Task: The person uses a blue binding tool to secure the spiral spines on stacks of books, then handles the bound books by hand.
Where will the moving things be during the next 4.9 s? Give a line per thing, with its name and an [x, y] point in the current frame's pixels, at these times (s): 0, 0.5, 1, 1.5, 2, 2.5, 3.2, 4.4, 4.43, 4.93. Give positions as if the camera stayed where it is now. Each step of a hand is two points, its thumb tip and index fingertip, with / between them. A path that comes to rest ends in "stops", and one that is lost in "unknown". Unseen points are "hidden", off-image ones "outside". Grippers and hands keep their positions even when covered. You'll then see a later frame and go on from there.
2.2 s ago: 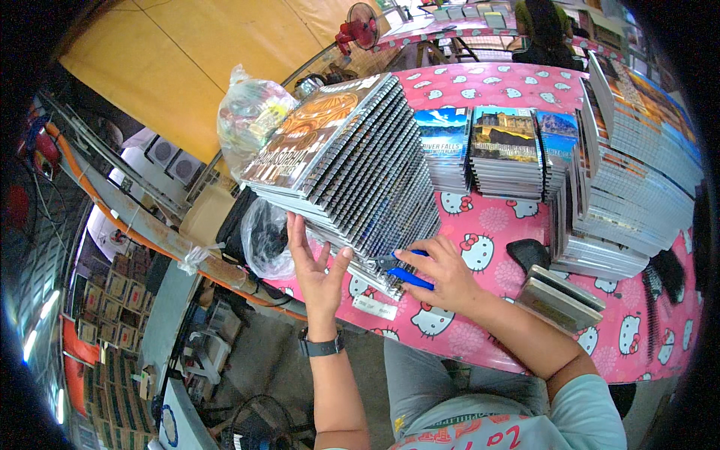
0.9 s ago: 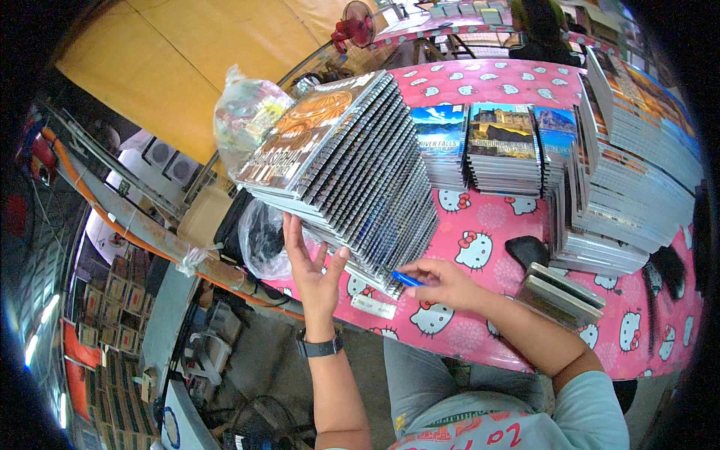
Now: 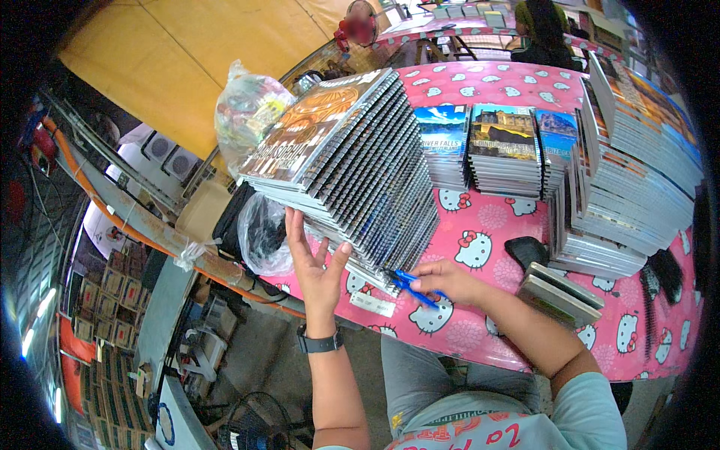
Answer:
blue-handled pliers: [412, 285] [409, 282] [416, 280] [416, 282] [417, 292] [408, 288] [417, 290] [417, 295] stops
right hand: [414, 289]/[406, 277] [415, 292]/[407, 281] [418, 297]/[408, 269] [416, 293]/[408, 278] [417, 294]/[408, 286] [419, 300]/[409, 291] [418, 303]/[411, 286] [423, 308]/[413, 282] [422, 307]/[413, 282] [420, 309]/[418, 288]

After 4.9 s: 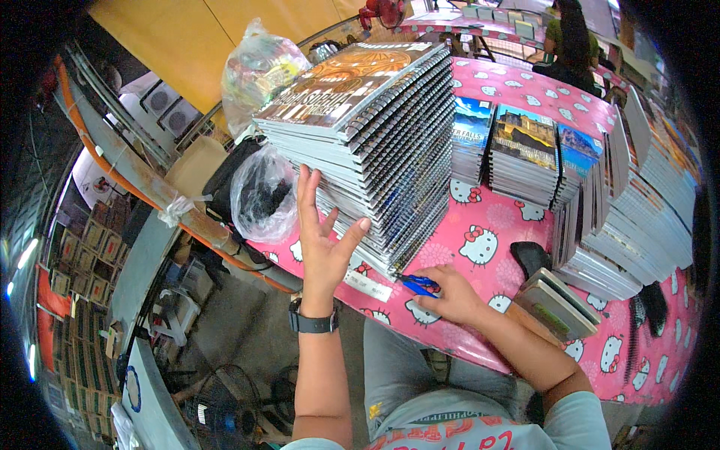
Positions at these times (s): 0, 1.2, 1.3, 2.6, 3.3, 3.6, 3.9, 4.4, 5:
right hand: [418, 298]/[418, 276] [424, 301]/[423, 273] [424, 300]/[423, 273] [433, 301]/[429, 277] [423, 296]/[417, 273] [423, 294]/[419, 272] [425, 296]/[421, 273] [425, 297]/[419, 272] [420, 279]/[418, 282]

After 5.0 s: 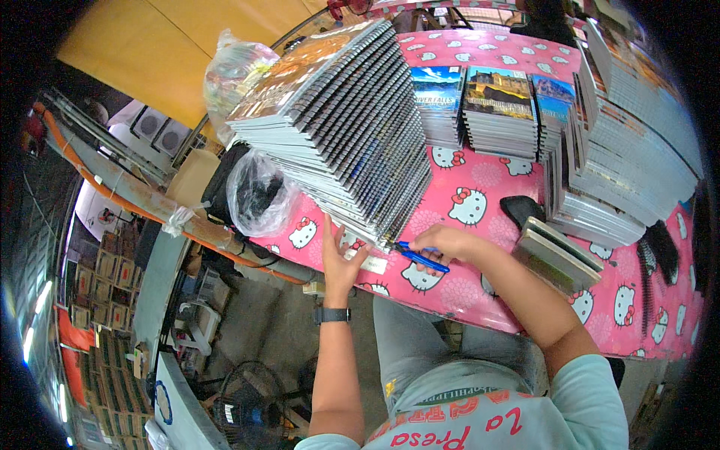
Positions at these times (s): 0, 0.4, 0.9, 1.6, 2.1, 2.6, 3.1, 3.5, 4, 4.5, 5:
blue-handled pliers: [417, 255] [407, 257] [412, 253] [411, 259] [409, 261] [407, 257] [408, 257] [421, 258] [459, 224] [474, 219] [474, 219]
tall stack of spiral-bound books with brown covers: [343, 128] [343, 128] [343, 128] [343, 128] [343, 128] [343, 128] [343, 128] [343, 128] [343, 128] [366, 128] [349, 131]
left hand: [371, 248]/[325, 215] [351, 232]/[337, 223] [351, 235]/[339, 226] [356, 234]/[340, 225] [357, 234]/[340, 224] [356, 234]/[340, 224] [356, 235]/[340, 224] [358, 236]/[341, 225] [360, 240]/[323, 213] [365, 234]/[339, 203] [358, 235]/[336, 211]
right hand: [412, 248]/[412, 253] [415, 272]/[412, 246] [419, 268]/[418, 244] [420, 272]/[418, 248] [423, 272]/[422, 249] [419, 268]/[420, 249] [420, 268]/[419, 244] [410, 259]/[419, 258] [463, 232]/[467, 197] [432, 189]/[445, 169] [416, 194]/[434, 174]

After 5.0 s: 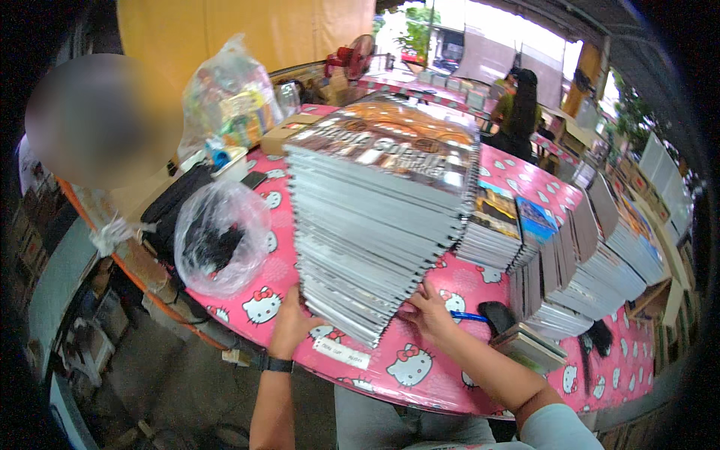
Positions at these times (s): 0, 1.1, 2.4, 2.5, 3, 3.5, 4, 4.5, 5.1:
tall stack of spiral-bound books with brown covers: [378, 214] [294, 176] stops
wooden book stand: [526, 351] [526, 351] [514, 379] [511, 384] [525, 389] [525, 389] [525, 389] [525, 389] [482, 395]
book with blue and orange cover: hidden hidden [635, 225] [635, 225] [667, 232] [556, 350] [559, 350] [526, 364] [497, 374]
left hand: [328, 319]/[307, 287] [278, 280]/[257, 251] [474, 364]/[469, 336] [470, 372]/[464, 346] [482, 358]/[472, 325] [526, 350]/[529, 331] [518, 356]/[521, 338] [475, 361]/[469, 336] [469, 383]/[454, 348]
right hand: [406, 290]/[416, 271] [334, 237]/[349, 229] [557, 361]/[564, 340] [630, 313]/[629, 301] [679, 261]/[676, 262] [571, 373]/[575, 365] [559, 378]/[560, 373] [544, 386]/[556, 357] [458, 327]/[460, 313]

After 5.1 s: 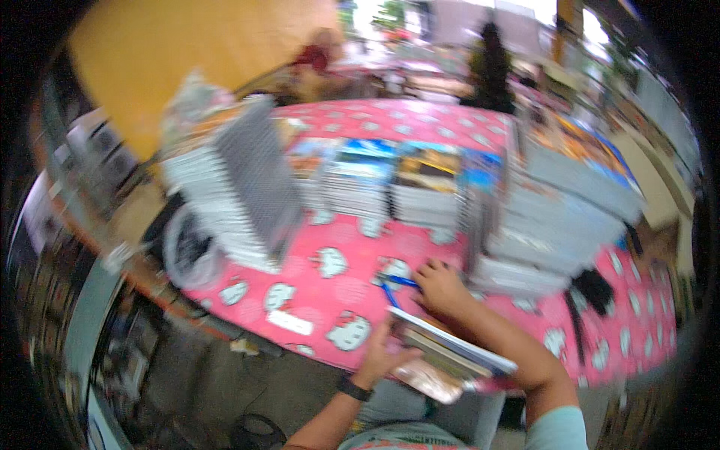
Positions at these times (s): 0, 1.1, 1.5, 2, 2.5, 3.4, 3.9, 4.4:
wooden book stand: [433, 365] [445, 340] [466, 342] [457, 331] stops
black rubber pad: [432, 277] [562, 319] [575, 333] [575, 333] [575, 333] [553, 340] [541, 335] [535, 339]
book with blue and orange cover: [452, 342] [446, 310] [462, 313] [482, 313] [469, 309] [459, 308] [456, 303] [471, 306]
black spiral coil: hidden hidden [568, 297] [599, 304] [543, 345] hidden hidden hidden
left hand: [418, 351]/[402, 315] [412, 321]/[404, 290] [426, 279]/[425, 282] [458, 287]/[432, 244] [512, 345]/[519, 333] [518, 360]/[525, 345] [516, 352]/[517, 340] [513, 368]/[515, 353]
right hand: [414, 293]/[415, 278] [534, 344]/[534, 339] [566, 304]/[572, 301] [615, 310]/[617, 292] [535, 348]/[534, 335] [547, 334]/[558, 312] [527, 359]/[550, 325] [522, 357]/[535, 327]

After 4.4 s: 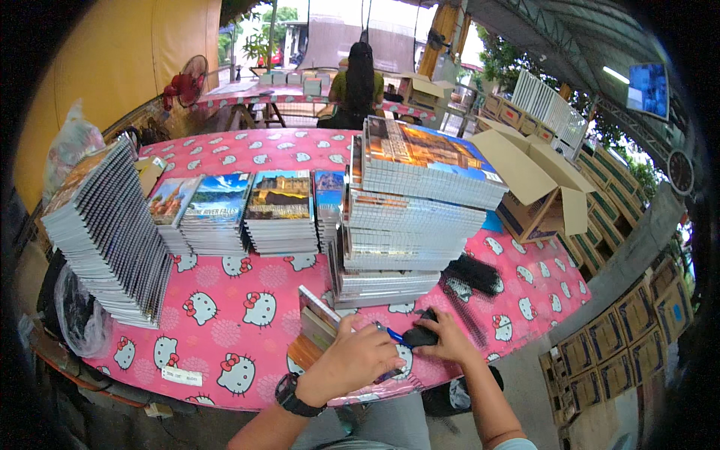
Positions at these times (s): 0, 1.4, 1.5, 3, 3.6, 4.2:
black rubber pad: [422, 333] [391, 339] [382, 336] [371, 317] hidden hidden
book with blue and orange cover: [338, 323] [347, 329] [344, 331] [366, 336] [359, 334] [275, 308]
black spiral coil: hidden [375, 349] [364, 344] [363, 328] [363, 330] [269, 270]
left hand: [401, 368]/[398, 354] [337, 323]/[285, 268] [334, 323]/[287, 268] [317, 310]/[312, 289] [370, 333]/[359, 324] [209, 301]/[187, 289]
right hand: [416, 352]/[418, 322] [401, 343]/[391, 323] [401, 341]/[392, 322] [380, 328]/[369, 311] [370, 337]/[383, 321] [460, 271]/[476, 233]

